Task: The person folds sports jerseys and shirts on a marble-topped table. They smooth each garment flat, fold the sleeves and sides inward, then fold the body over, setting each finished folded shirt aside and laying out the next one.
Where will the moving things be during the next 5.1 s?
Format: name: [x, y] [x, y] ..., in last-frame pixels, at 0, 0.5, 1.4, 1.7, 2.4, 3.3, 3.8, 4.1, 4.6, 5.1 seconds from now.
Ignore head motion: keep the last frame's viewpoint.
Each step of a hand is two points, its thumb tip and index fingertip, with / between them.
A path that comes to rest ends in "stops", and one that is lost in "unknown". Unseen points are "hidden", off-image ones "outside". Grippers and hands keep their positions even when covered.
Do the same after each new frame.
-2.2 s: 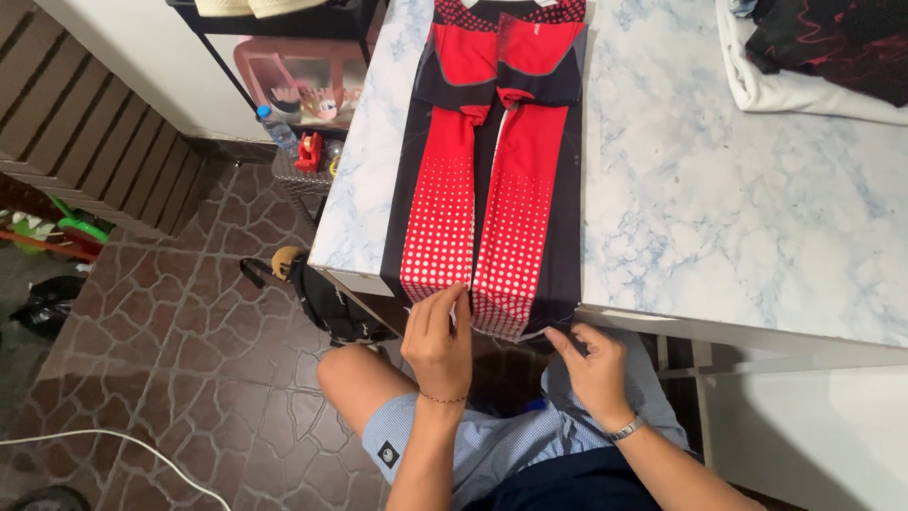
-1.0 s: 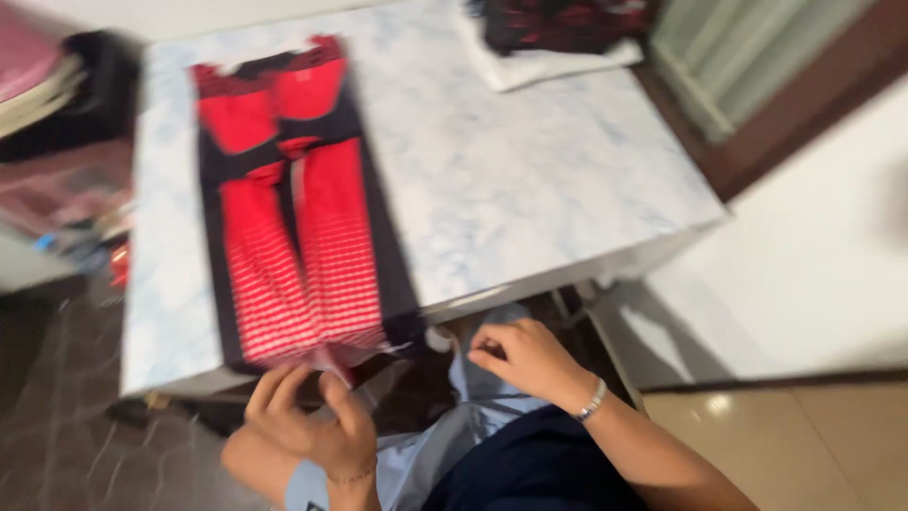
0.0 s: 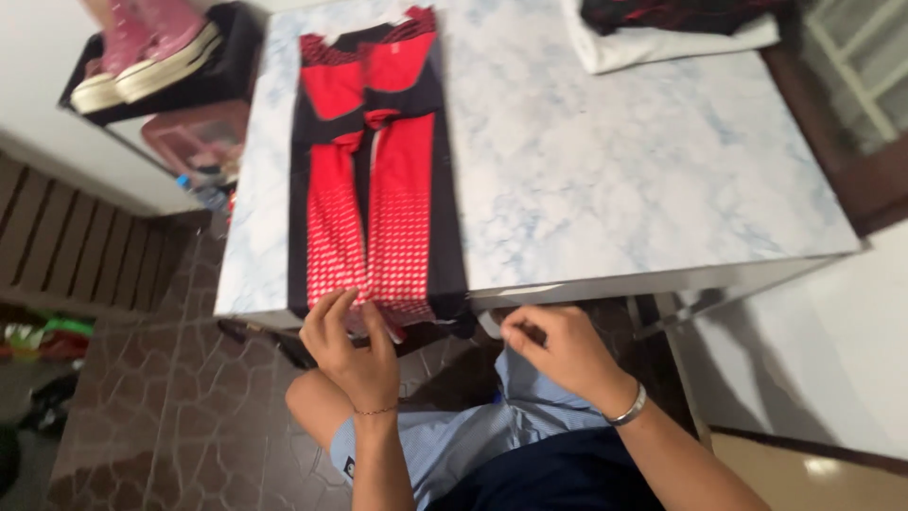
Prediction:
black and red long-sleeved V-neck jersey: [372, 163] [382, 174] [368, 180] [360, 179] [339, 168] [342, 78] [346, 78] outside [402, 31] [251, 102]
left hand: [368, 309]/[354, 298] [371, 342]/[354, 335] [280, 280]/[272, 246] [305, 296]/[300, 276] [289, 342]/[310, 298] [298, 66]/[295, 74] [305, 80]/[295, 70] outside [314, 141]/[312, 99] [157, 302]/[150, 285]
right hand: [505, 336]/[508, 329] [466, 331]/[480, 317] [457, 234]/[458, 212] [449, 223]/[451, 193] [459, 329]/[430, 308] [416, 57]/[428, 30] [430, 74]/[440, 59] outside [449, 162]/[439, 149] [137, 163]/[119, 117]

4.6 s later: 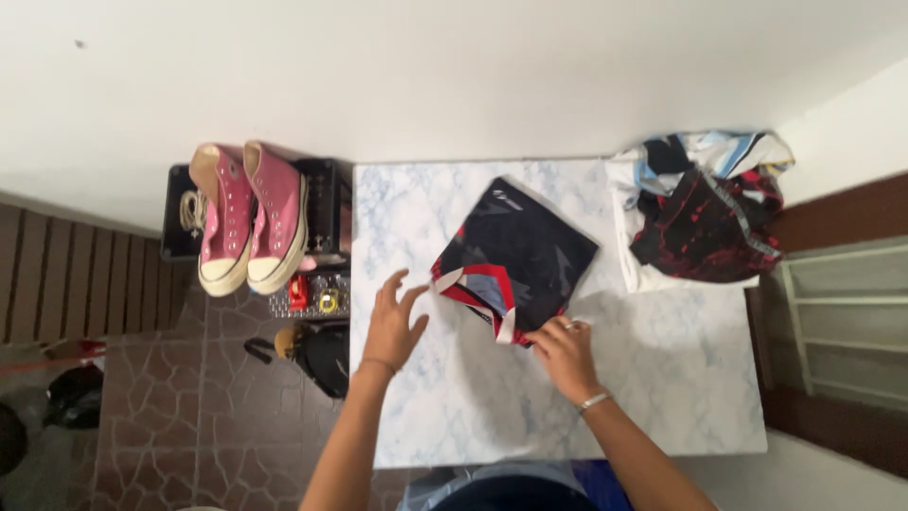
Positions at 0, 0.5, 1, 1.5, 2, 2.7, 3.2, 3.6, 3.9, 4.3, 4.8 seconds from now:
black and red long-sleeved V-neck jersey: [518, 260] [399, 321] [399, 321] [440, 310] [437, 295] [435, 300] [423, 321] [403, 284] [395, 243] [401, 226] [429, 188]
left hand: [425, 318]/[426, 286] [297, 453]/[286, 436] [356, 335]/[346, 333] [363, 290]/[357, 292] [380, 291]/[361, 283] [373, 280]/[359, 273] [351, 294]/[342, 284] [330, 231]/[319, 216] [329, 189]/[310, 163] [372, 199]/[338, 169] [456, 341]/[455, 309]
right hand: [534, 344]/[529, 337] [284, 350]/[270, 314] [460, 412]/[460, 380] [505, 444]/[520, 419] [455, 489]/[472, 468] [473, 461]/[486, 440] [468, 250]/[480, 240] [452, 228]/[458, 223] [432, 186]/[446, 166] [436, 249]/[455, 217] outside

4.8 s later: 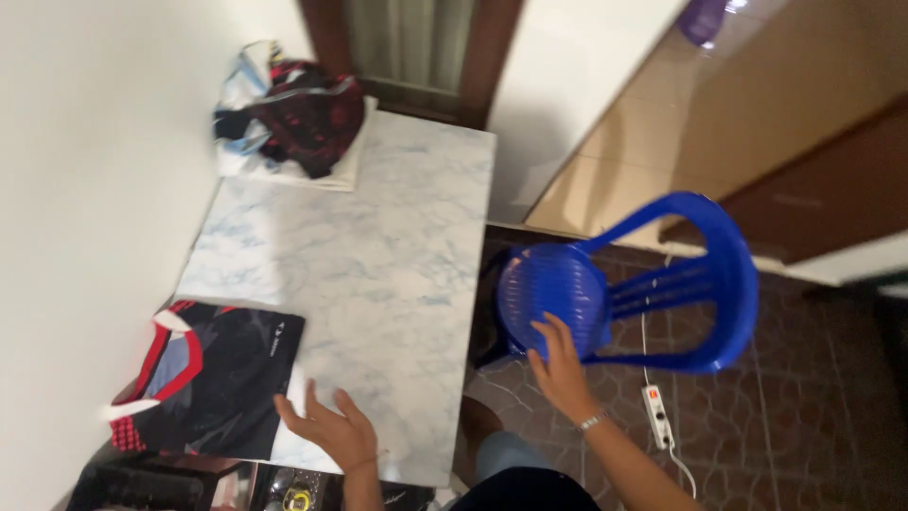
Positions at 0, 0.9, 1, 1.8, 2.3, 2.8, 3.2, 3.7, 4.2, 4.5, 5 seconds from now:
blue plastic chair: [617, 295] [604, 287] [610, 289] [618, 279] [635, 278] [649, 306] stops
left hand: [339, 390]/[305, 382] [437, 388]/[421, 373] [456, 376]/[442, 361] [541, 280]/[532, 264] [533, 275]/[525, 258] [463, 298]/[453, 285] [397, 331]/[386, 321] [376, 348]/[365, 339] [365, 373]/[356, 363] [345, 403]/[339, 393] [308, 413]/[307, 405]
right hand: [532, 352]/[536, 323] [701, 349]/[735, 330] [725, 331]/[768, 314] [730, 253]/[739, 250] [744, 264]/[774, 252] [656, 273]/[671, 241] [569, 261]/[572, 225] [529, 261]/[524, 231] [518, 281]/[509, 257] [505, 278]/[493, 257] [429, 198]/[414, 185]

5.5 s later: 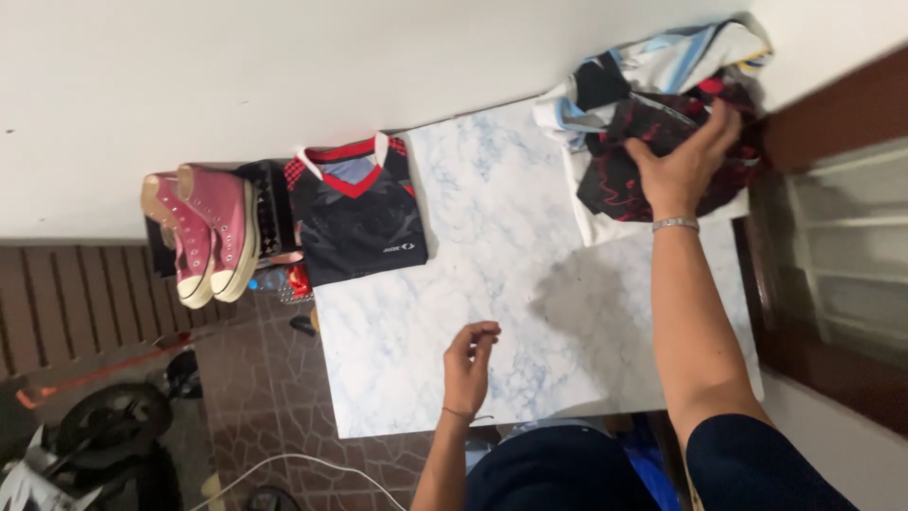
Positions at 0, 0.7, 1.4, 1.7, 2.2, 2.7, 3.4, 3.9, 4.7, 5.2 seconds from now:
black jersey with red splatter pattern: [660, 156] [568, 328] [555, 299] [484, 350] outside outside outside outside outside outside
left hand: [487, 337]/[494, 330] [528, 293]/[546, 285] [421, 318]/[425, 314] [360, 394]/[346, 364] outside outside outside outside outside outside
right hand: [633, 145]/[717, 104] [597, 339]/[580, 314] [728, 274]/[718, 264] [635, 284]/[643, 260] outside/[334, 493] outside outside outside/[173, 508] outside outside

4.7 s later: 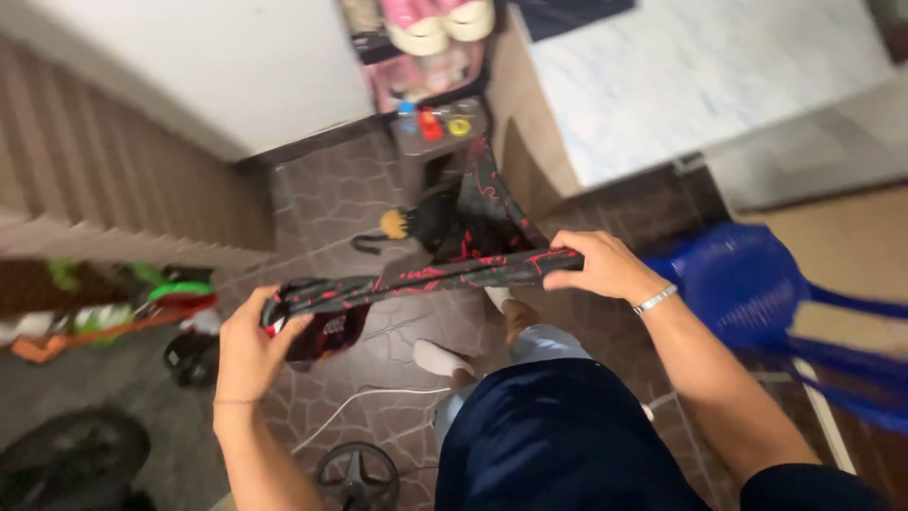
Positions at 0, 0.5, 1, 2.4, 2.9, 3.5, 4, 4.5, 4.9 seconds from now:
black jersey with red splatter pattern: [426, 277] [614, 264] [711, 177] outside outside [714, 23] [698, 50] [696, 42] [719, 10]
left hand: [308, 314]/[282, 290] [435, 262]/[429, 249] [552, 133]/[548, 111] outside outside [612, 61]/[592, 52] [540, 22]/[539, 14] [530, 22]/[528, 16] [562, 51]/[556, 48]
right hand: [555, 282]/[562, 259] [819, 234]/[814, 206] outside outside outside outside outside outside outside

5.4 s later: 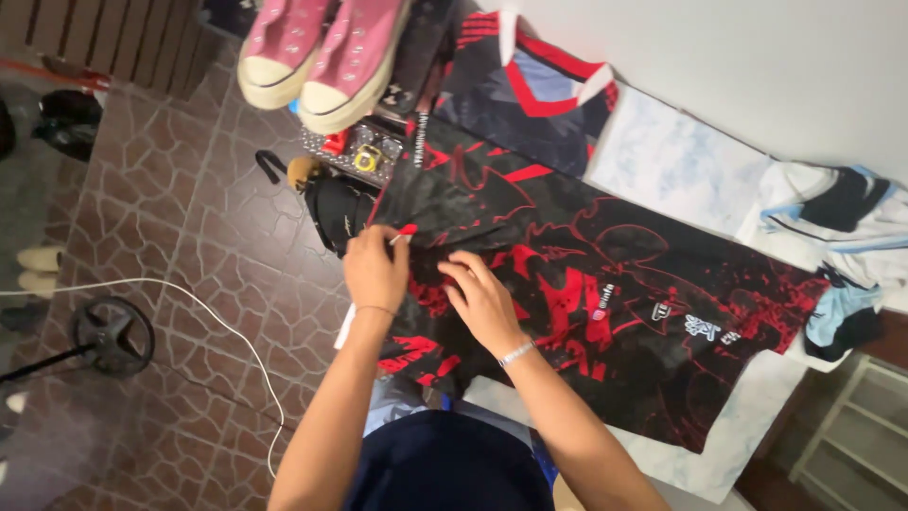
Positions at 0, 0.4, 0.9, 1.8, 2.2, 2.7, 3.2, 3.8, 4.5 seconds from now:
black jersey with red splatter pattern: [567, 291] [558, 281] [557, 271] [560, 287] [546, 296] [560, 294] [568, 287] [585, 296] [585, 296]
left hand: [402, 239]/[394, 236] [393, 237]/[394, 230] [381, 280]/[389, 274] [438, 127]/[431, 122] [433, 130]/[449, 111] [442, 136]/[449, 120] [435, 108]/[428, 100] [584, 198]/[582, 142] [434, 330]/[424, 304]
right hand: [447, 288]/[446, 266] [431, 274]/[432, 266] [447, 294]/[442, 284] [515, 167]/[529, 146] [577, 175]/[580, 166] [850, 297]/[858, 274] [888, 285]/[905, 272] [751, 273]/[798, 247] [687, 413]/[719, 403]

